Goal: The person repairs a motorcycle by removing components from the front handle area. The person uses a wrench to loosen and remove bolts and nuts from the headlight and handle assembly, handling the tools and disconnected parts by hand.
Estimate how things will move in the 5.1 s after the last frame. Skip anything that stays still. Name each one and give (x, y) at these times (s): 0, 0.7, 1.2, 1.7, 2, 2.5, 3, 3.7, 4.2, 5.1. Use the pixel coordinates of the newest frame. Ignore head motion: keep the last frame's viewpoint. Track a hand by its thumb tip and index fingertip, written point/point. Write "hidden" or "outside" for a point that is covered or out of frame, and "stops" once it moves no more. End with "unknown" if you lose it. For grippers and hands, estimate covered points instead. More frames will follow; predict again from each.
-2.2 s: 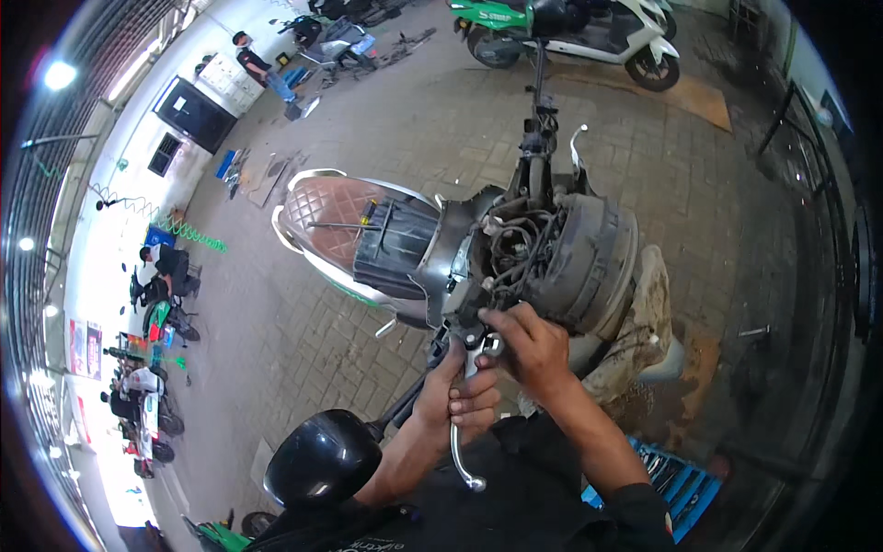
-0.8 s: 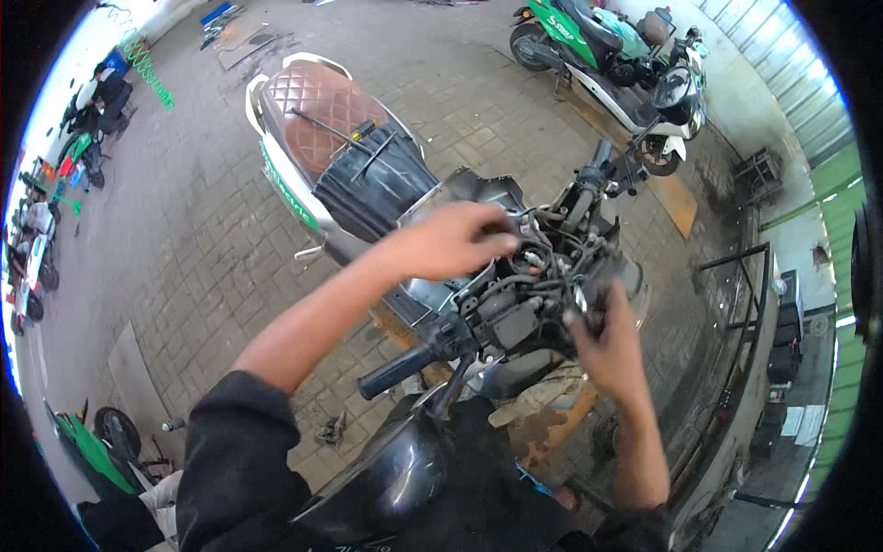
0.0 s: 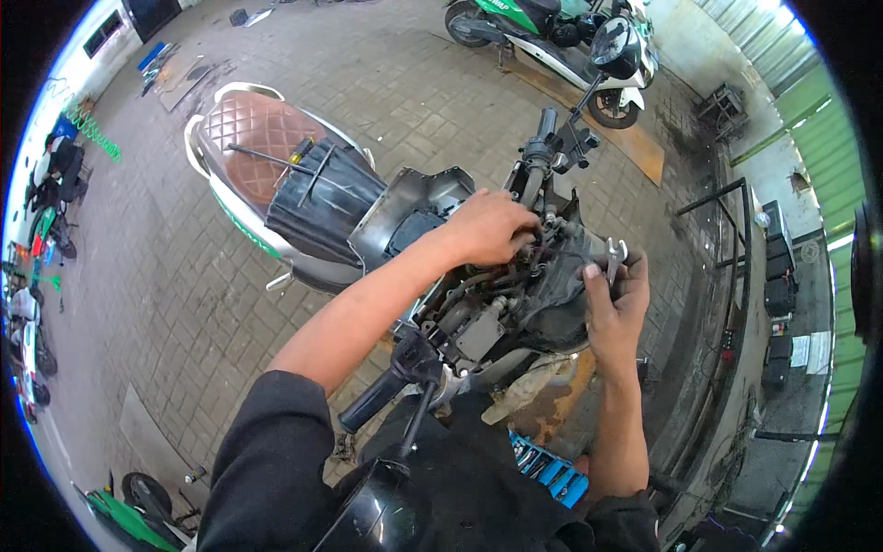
silver open-end wrench: (613, 268) (619, 266) (606, 262) (604, 273) (613, 276) (606, 265) (590, 260) (591, 257) (586, 255) (607, 432)
left hand: (520, 245)/(528, 230) (518, 240)/(529, 235) (506, 249)/(523, 240) (511, 253)/(525, 239) (516, 248)/(524, 236) (504, 246)/(530, 235) (508, 246)/(521, 238) (519, 235)/(516, 226) (509, 236)/(506, 227) (459, 359)/(468, 322)
right hand: (591, 265)/(603, 252) (599, 253)/(610, 249) (576, 266)/(592, 246) (575, 270)/(592, 253) (581, 272)/(599, 253) (575, 263)/(593, 255) (563, 264)/(577, 246) (563, 263)/(576, 244) (558, 266)/(574, 242) (596, 421)/(585, 421)

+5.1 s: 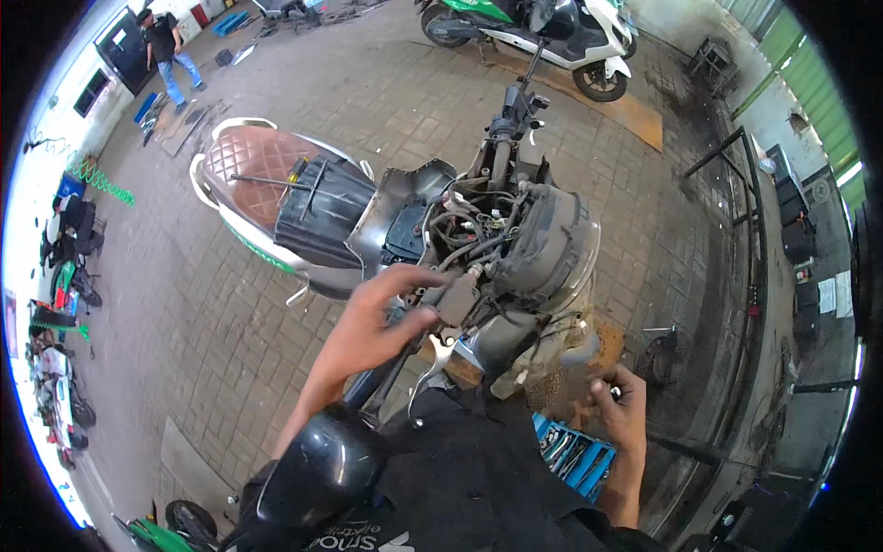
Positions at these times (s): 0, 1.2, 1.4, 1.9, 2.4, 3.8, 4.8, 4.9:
silver open-end wrench: (615, 393) (454, 430) (427, 432) hidden hidden hidden (360, 264) (364, 271)
scooter handlebar assembly with headlight and mirrors: (486, 237) (479, 229) (475, 231) (467, 228) (466, 236) (487, 226) (499, 214) (500, 211)
left hand: (437, 325)/(442, 290) (346, 480)/(323, 479) (440, 417)/(422, 423) (429, 366)/(413, 359) (434, 351)/(413, 362) (357, 320)/(371, 273) (353, 211)/(357, 230) (356, 214)/(358, 231)
right hand: (599, 382)/(592, 385) (491, 304)/(492, 279) (498, 306)/(500, 291) (494, 288)/(490, 281) (472, 305)/(449, 290) (452, 274)/(455, 252) (460, 249)/(469, 219) (452, 250)/(467, 223)

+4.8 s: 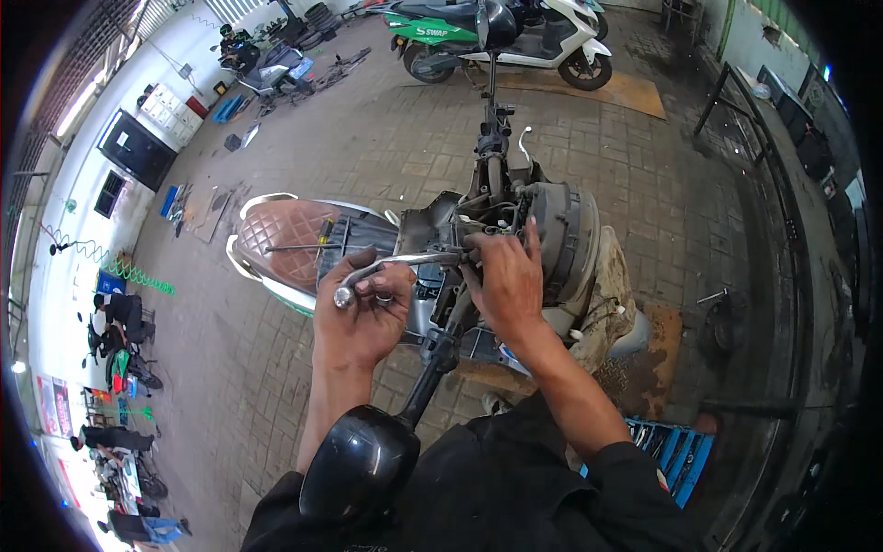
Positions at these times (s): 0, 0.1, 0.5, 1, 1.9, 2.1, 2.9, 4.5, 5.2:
scooter handlebar assembly with headlight and mirrors: (497, 224) (496, 220) (498, 222) (497, 223) (494, 221) (490, 222) (484, 225) (477, 245) (482, 228)
left hand: (367, 252)/(372, 267) (370, 254)/(373, 267) (371, 254)/(368, 271) (361, 254)/(360, 266) (348, 256)/(346, 265) (355, 253)/(358, 261) (351, 263)/(351, 265) (345, 259)/(348, 270) (346, 257)/(352, 267)
right hand: (476, 266)/(474, 235) (467, 267)/(470, 239) (469, 266)/(472, 234) (467, 271)/(466, 253) (459, 271)/(462, 258) (460, 266)/(464, 250) (459, 272)/(459, 247) (492, 354)/(486, 319) (463, 275)/(454, 245)

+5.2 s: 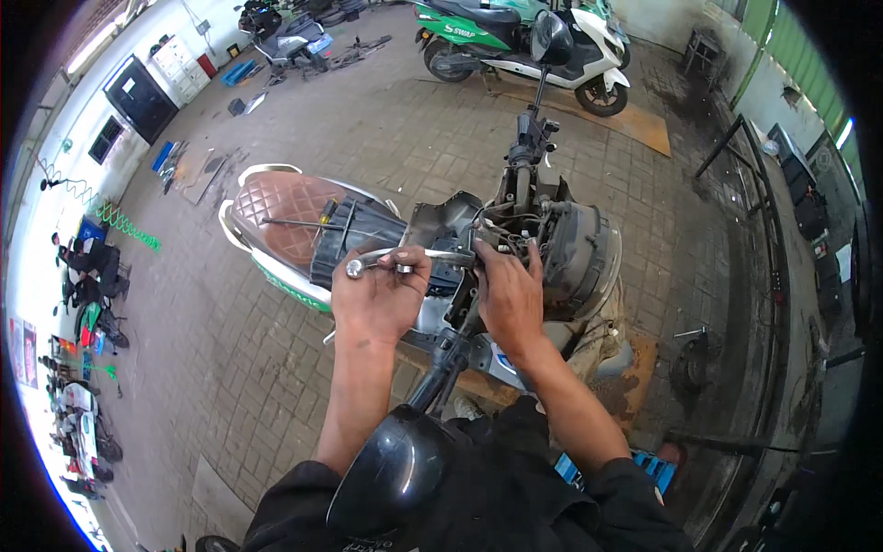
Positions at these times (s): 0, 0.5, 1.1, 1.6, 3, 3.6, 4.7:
silver open-end wrench: (402, 269) (404, 280) (403, 286) (426, 282) (400, 251) (409, 253) (384, 257)
left hand: (371, 241)/(376, 253) (374, 250)/(376, 266) (376, 258)/(387, 270) (385, 261)/(399, 272) (371, 234)/(372, 241) (363, 235)/(374, 241) (349, 219)/(366, 227)
right hand: (482, 277)/(481, 246) (480, 272)/(482, 234) (480, 276)/(479, 249) (482, 271)/(481, 255) (478, 261)/(482, 251) (479, 267)/(479, 248) (467, 263)/(473, 248)

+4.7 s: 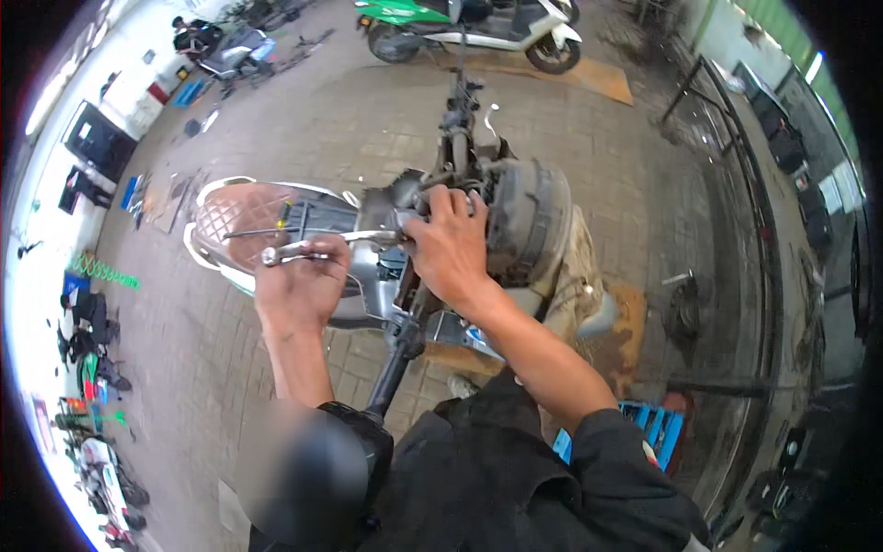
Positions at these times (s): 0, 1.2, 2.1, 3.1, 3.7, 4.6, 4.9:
silver open-end wrench: (315, 255) (300, 251) (297, 311) hidden (314, 367) (369, 277) (358, 274)
dirty beige rag: (575, 287) (575, 287) (575, 287) (575, 287) (560, 298) (588, 362) (588, 362)
black switch cable with white connector: hidden (420, 189) (696, 194) hidden (583, 283) (633, 278) (653, 268)
scooter handlebar assembly with headlight and mirrors: (458, 196) (453, 201) (444, 220) stops
left hand: (274, 225)/(292, 229) (279, 228)/(290, 230) (274, 287)/(299, 287) (317, 351)/(313, 351) (330, 360)/(330, 357) (406, 318)/(366, 284) (396, 311)/(364, 281)
right hand: (407, 244)/(410, 227) (406, 239)/(404, 228) (735, 205)/(681, 139) (757, 303)/(753, 298) (584, 289)/(582, 276) (648, 297)/(643, 268) (715, 289)/(677, 264)

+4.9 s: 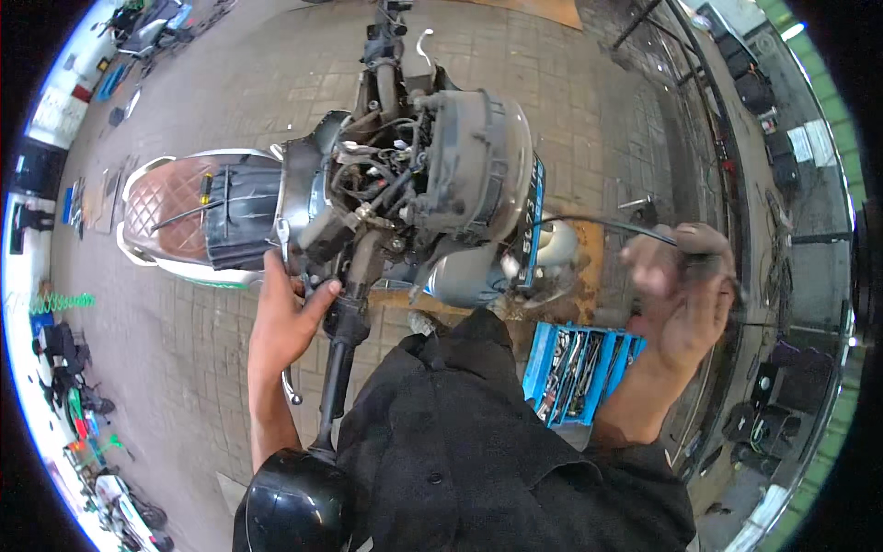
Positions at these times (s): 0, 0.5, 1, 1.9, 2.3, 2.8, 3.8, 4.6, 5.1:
silver open-end wrench: (286, 248) (273, 257) (319, 418) (563, 259) (580, 300) (644, 280) (506, 131) (478, 140) (486, 134)
dirty beige rag: (545, 297) (545, 297) (545, 297) (546, 283) (583, 301) (623, 350) (530, 215) (517, 220) (489, 222)
black switch cable with white connector: (648, 237) (576, 258) (550, 341) (520, 412) (532, 416) (719, 341) (612, 321) (516, 297) (472, 272)
scooter handlebar assembly with headlight and mirrors: (375, 172) (388, 169) (594, 131) stops
left hand: (334, 285)/(294, 253) (311, 278)/(280, 250) (338, 413)/(332, 420) (557, 276)/(558, 262) (576, 309)/(581, 298) (638, 321)/(635, 286) (522, 148)/(500, 151) (470, 176)/(456, 142) (475, 145)/(466, 139)
right hand: (724, 275)/(678, 234) (559, 240)/(580, 235) (486, 248)/(503, 238) (525, 424)/(517, 425) (531, 419)/(525, 417) (714, 357)/(711, 347) (607, 316)/(603, 317) (510, 294)/(512, 280) (457, 319)/(457, 310)

